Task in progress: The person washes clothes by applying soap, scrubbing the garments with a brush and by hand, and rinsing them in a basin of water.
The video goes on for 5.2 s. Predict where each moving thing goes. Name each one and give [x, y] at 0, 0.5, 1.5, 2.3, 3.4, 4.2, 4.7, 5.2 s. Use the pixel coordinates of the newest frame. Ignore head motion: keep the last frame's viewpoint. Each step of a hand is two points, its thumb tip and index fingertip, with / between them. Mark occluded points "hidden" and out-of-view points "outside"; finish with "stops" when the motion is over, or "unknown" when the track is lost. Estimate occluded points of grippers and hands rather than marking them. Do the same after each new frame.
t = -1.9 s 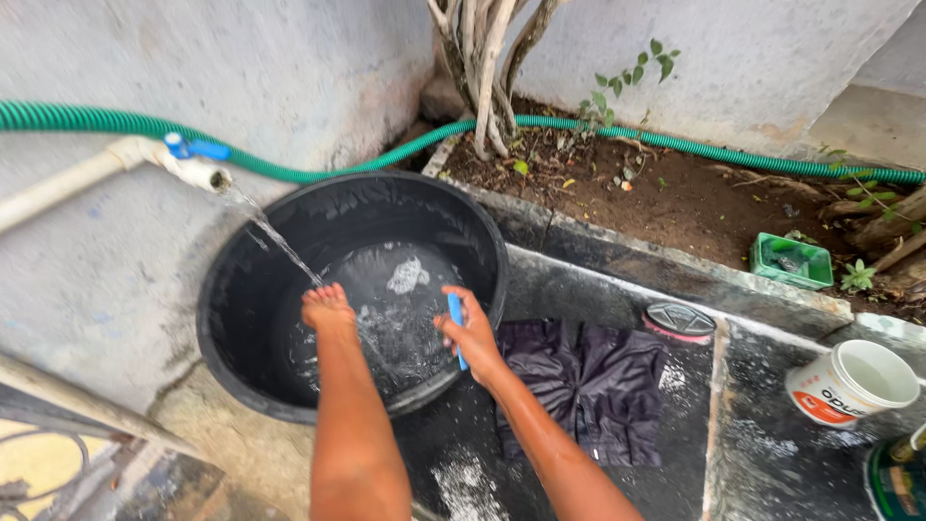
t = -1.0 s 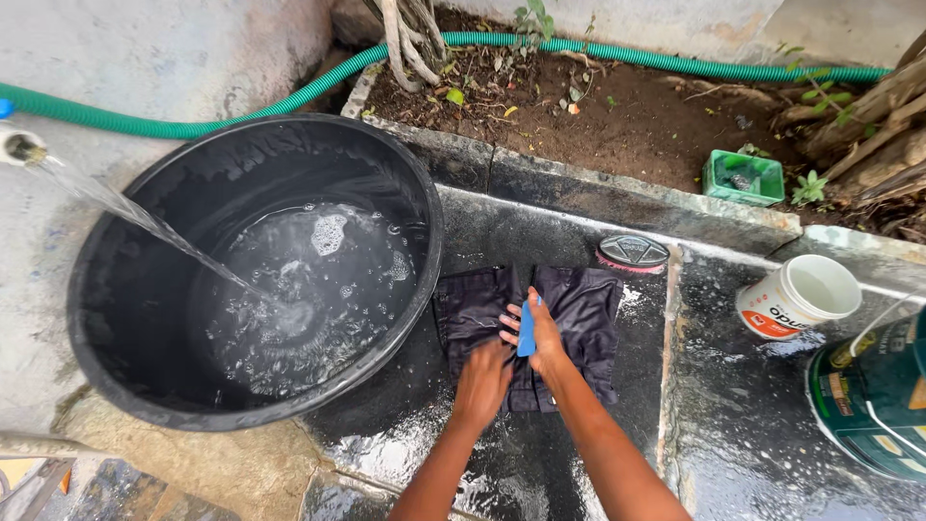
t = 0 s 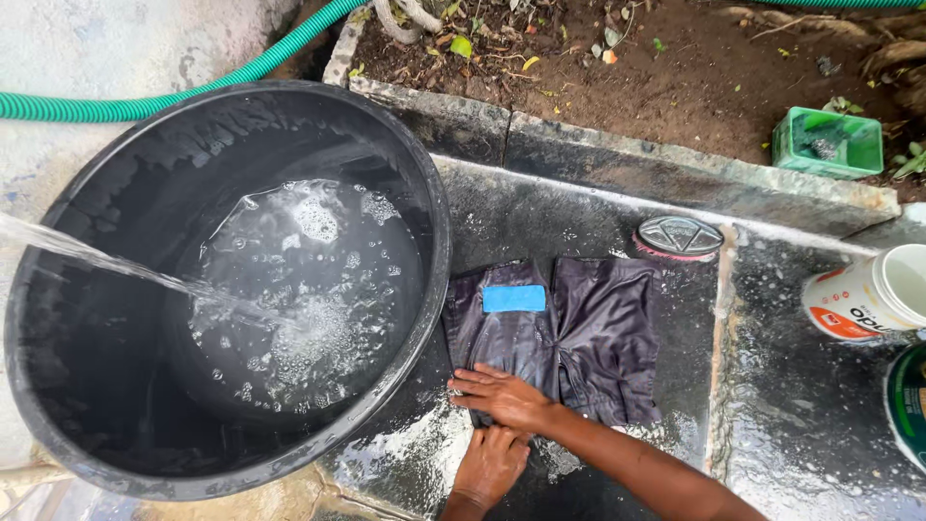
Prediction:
dark purple shorts: [556, 339] [558, 343] [529, 350] [523, 359] [520, 365] stops
blue soap bar: [514, 298] [498, 331] [545, 323] [605, 392] [613, 285] [570, 266] [574, 307] [650, 289]
left hand: [525, 453]/[525, 428] [523, 454]/[529, 426] [522, 455]/[524, 433] [570, 457]/[596, 436] [583, 465]/[596, 444] [586, 464]/[600, 445] [582, 463]/[596, 442] [579, 461]/[596, 438]
right hand: [482, 379]/[458, 363] [484, 342]/[464, 320] [544, 344]/[534, 315] [579, 398]/[568, 379] [602, 311]/[596, 284] [559, 287]/[546, 264] [582, 347]/[567, 321] [653, 328]/[650, 307]

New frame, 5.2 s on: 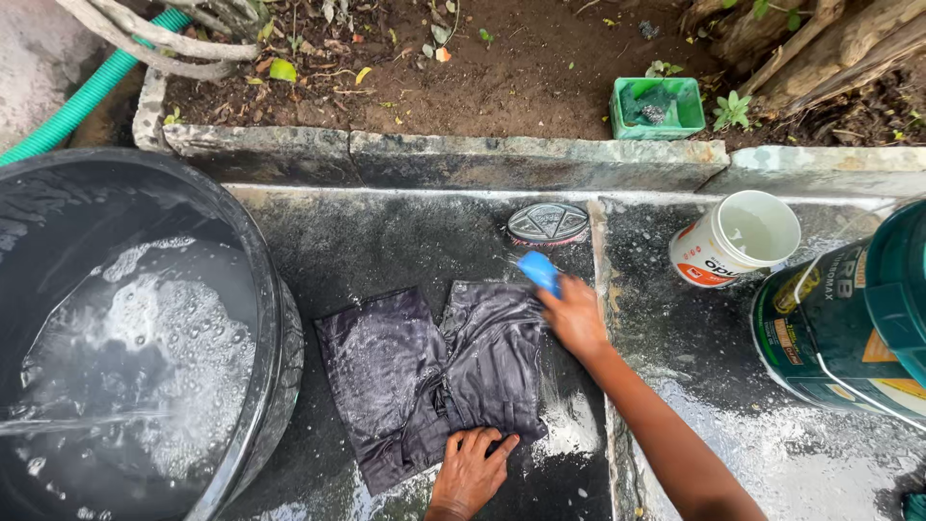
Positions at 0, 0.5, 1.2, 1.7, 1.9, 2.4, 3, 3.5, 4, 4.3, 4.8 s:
dark purple shorts: [434, 379] [432, 379] [437, 376] [436, 381] [435, 378] [432, 382] [434, 378] [431, 382] [436, 377] [457, 328] [481, 311]
blue soap bar: [540, 272] [620, 288] stops
oval scrub brush: [547, 224] [527, 227] [521, 270] [519, 286] [507, 369] [502, 302] [482, 340] [457, 286] [474, 282] [518, 260] [462, 319]
left hand: [502, 463]/[513, 437] [510, 470]/[524, 438] [511, 468]/[516, 444] [511, 463]/[518, 439] [510, 462]/[514, 440] [509, 462]/[516, 437] [511, 460]/[517, 435] [513, 465]/[518, 435] [498, 439]/[495, 410] [493, 375]/[471, 343] [503, 426]/[486, 390]
right hand: [551, 309]/[544, 289] [507, 249]/[495, 206] [514, 324]/[490, 288] [514, 312]/[486, 287] [508, 388]/[475, 368] [500, 337]/[469, 313] [483, 356]/[457, 340] [458, 311]/[423, 295] [466, 301]/[438, 280] [514, 269]/[485, 248] [479, 338]/[449, 313]

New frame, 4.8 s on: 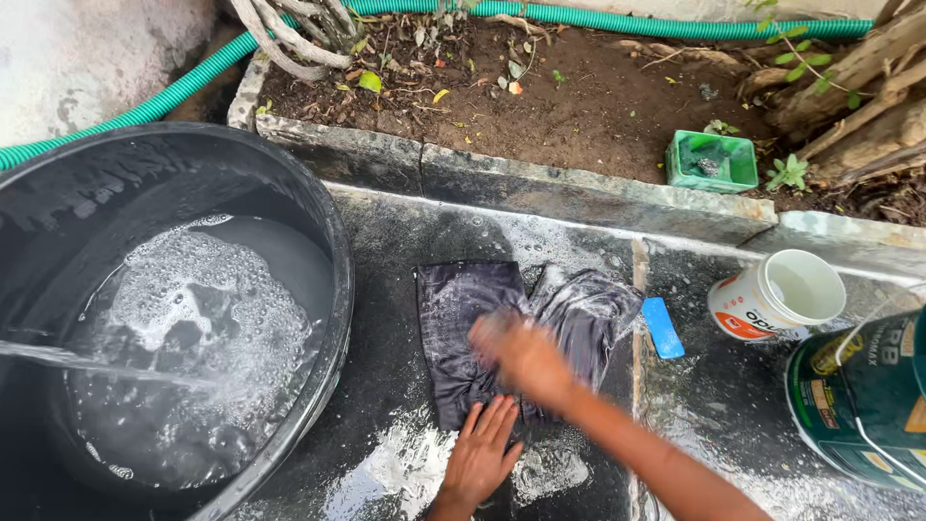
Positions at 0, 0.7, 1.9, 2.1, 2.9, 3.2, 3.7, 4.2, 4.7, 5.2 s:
dark purple shorts: [518, 330] [534, 339] [520, 341] [520, 345] [517, 345] [520, 346] [518, 341] [554, 325] [503, 371] [509, 353]
oval scrub brush: [503, 333] [467, 403] [456, 328] [481, 399] [572, 397] [651, 408] [667, 406] [669, 404] stops
left hand: [527, 446]/[513, 408] [531, 461]/[515, 420] [456, 417]/[446, 396] [444, 423]/[440, 404] [443, 422]/[437, 401] [506, 419]/[500, 395] [518, 393]/[563, 383] [580, 281]/[603, 284] [431, 374]/[407, 354] [474, 258]/[458, 259]
right hand: [514, 355]/[490, 326] [459, 426]/[428, 410] [436, 348]/[425, 304] [470, 414]/[450, 377] [556, 410]/[538, 374] [626, 416]/[647, 380] [639, 414]/[663, 378] [639, 413]/[664, 376] [642, 408]/[664, 371] [643, 409]/[649, 370]

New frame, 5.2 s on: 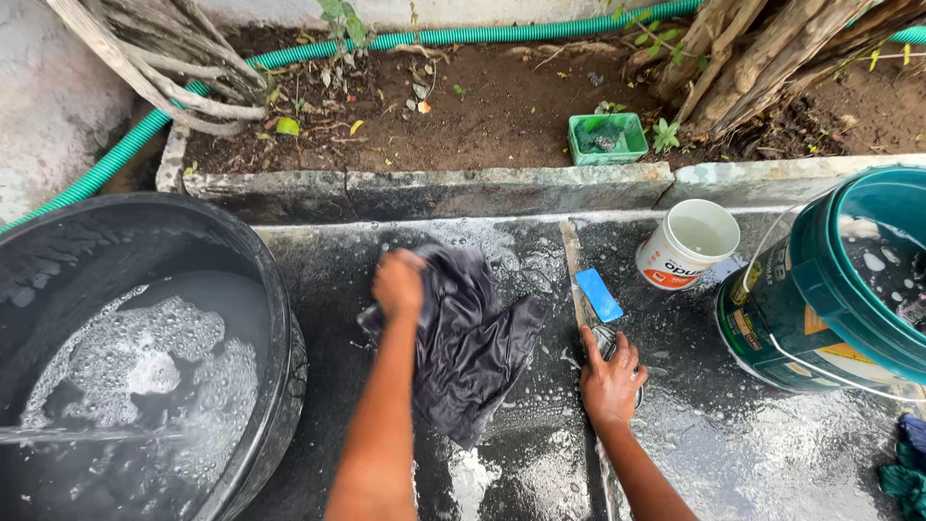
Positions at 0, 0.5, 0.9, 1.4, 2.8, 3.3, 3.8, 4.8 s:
dark purple shorts: [463, 342] [435, 322] [452, 327] [444, 325] [473, 341] [476, 343] stops
oval scrub brush: [608, 347] [602, 344] [603, 344] [604, 347] [500, 359] [546, 253] [438, 291] [428, 273]
left hand: [411, 261]/[398, 266] [543, 336]/[522, 307] [551, 363]/[547, 360] [526, 337]/[525, 328] [484, 468]/[488, 432] [487, 471]/[492, 438] [493, 465]/[498, 434] [402, 345]/[385, 335]
right hand: [592, 363]/[586, 326] [590, 359]/[585, 324] [588, 363]/[585, 325] [588, 364]/[584, 328] [497, 380]/[480, 355] [534, 276]/[521, 248] [429, 317]/[417, 296] [428, 285]/[419, 246]

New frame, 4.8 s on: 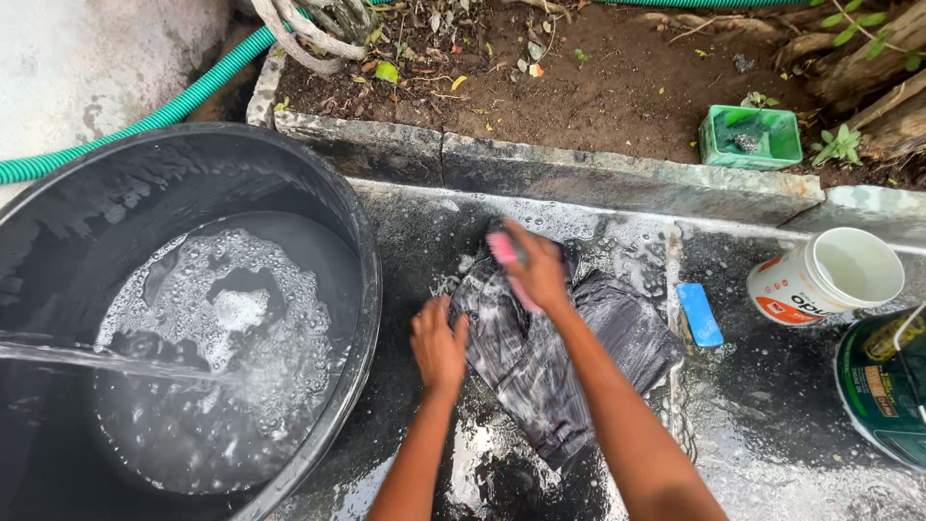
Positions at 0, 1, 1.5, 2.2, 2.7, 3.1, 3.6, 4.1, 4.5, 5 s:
dark purple shorts: [547, 347] [547, 361] [546, 374] [549, 367] [549, 371] [542, 379] [536, 381] [538, 374] stops
oval scrub brush: [509, 258] [492, 372] [491, 329] [465, 392] [470, 296] [528, 250] [565, 319] [562, 430] [627, 295] [661, 309]
left hand: [466, 328]/[449, 313] [530, 433]/[517, 397] [529, 438]/[514, 404] [524, 435]/[514, 399] [529, 442]/[516, 405] [529, 441]/[519, 401] [521, 438]/[516, 398] [519, 441]/[511, 405] [520, 439]/[516, 401] [529, 454]/[523, 409]
right hand: [506, 270]/[504, 227] [490, 350]/[487, 320] [494, 345]/[463, 324] [455, 386]/[433, 370] [474, 320]/[439, 295] [521, 273]/[493, 247] [559, 343]/[535, 314] [553, 432]/[523, 408] [611, 335]/[588, 306] [648, 322]/[635, 290]

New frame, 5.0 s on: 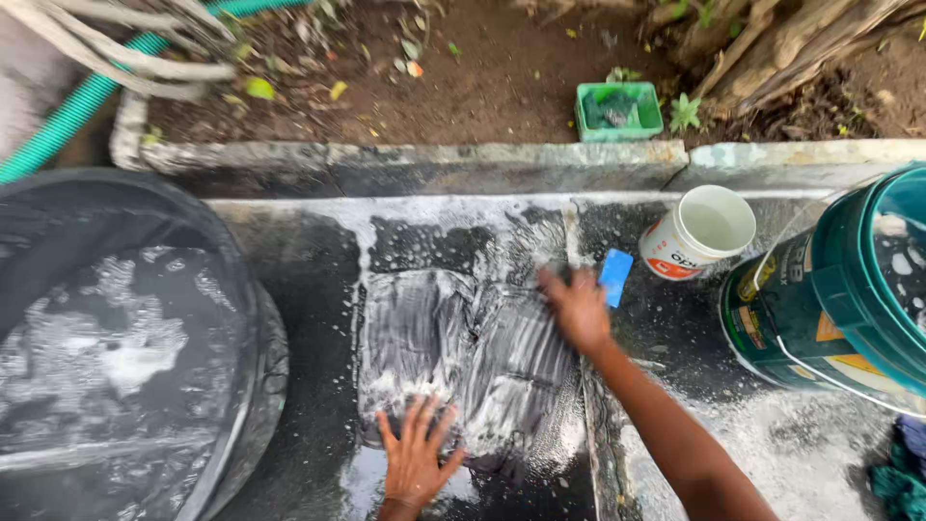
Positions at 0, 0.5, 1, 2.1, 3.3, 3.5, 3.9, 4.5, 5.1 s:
dark purple shorts: [466, 368] [465, 331] [431, 334] [407, 228] [470, 282] [482, 274] [378, 233] [463, 167] [460, 228]
oval scrub brush: [567, 285] [592, 290] stops
left hand: [465, 447]/[453, 405] [466, 369]/[451, 357] [409, 181]/[389, 204] [324, 171]/[303, 188] [545, 243]/[532, 242] [483, 181]/[478, 185] [264, 117]/[263, 145] [421, 286]/[398, 213] [340, 184]/[343, 188]
right hand: [561, 300]/[544, 271] [496, 296]/[477, 269] [443, 220]/[473, 161] [517, 146]/[498, 130] [430, 141]/[412, 145] [441, 149]/[427, 153] [368, 180]/[354, 148] outside [612, 60]/[647, 44]

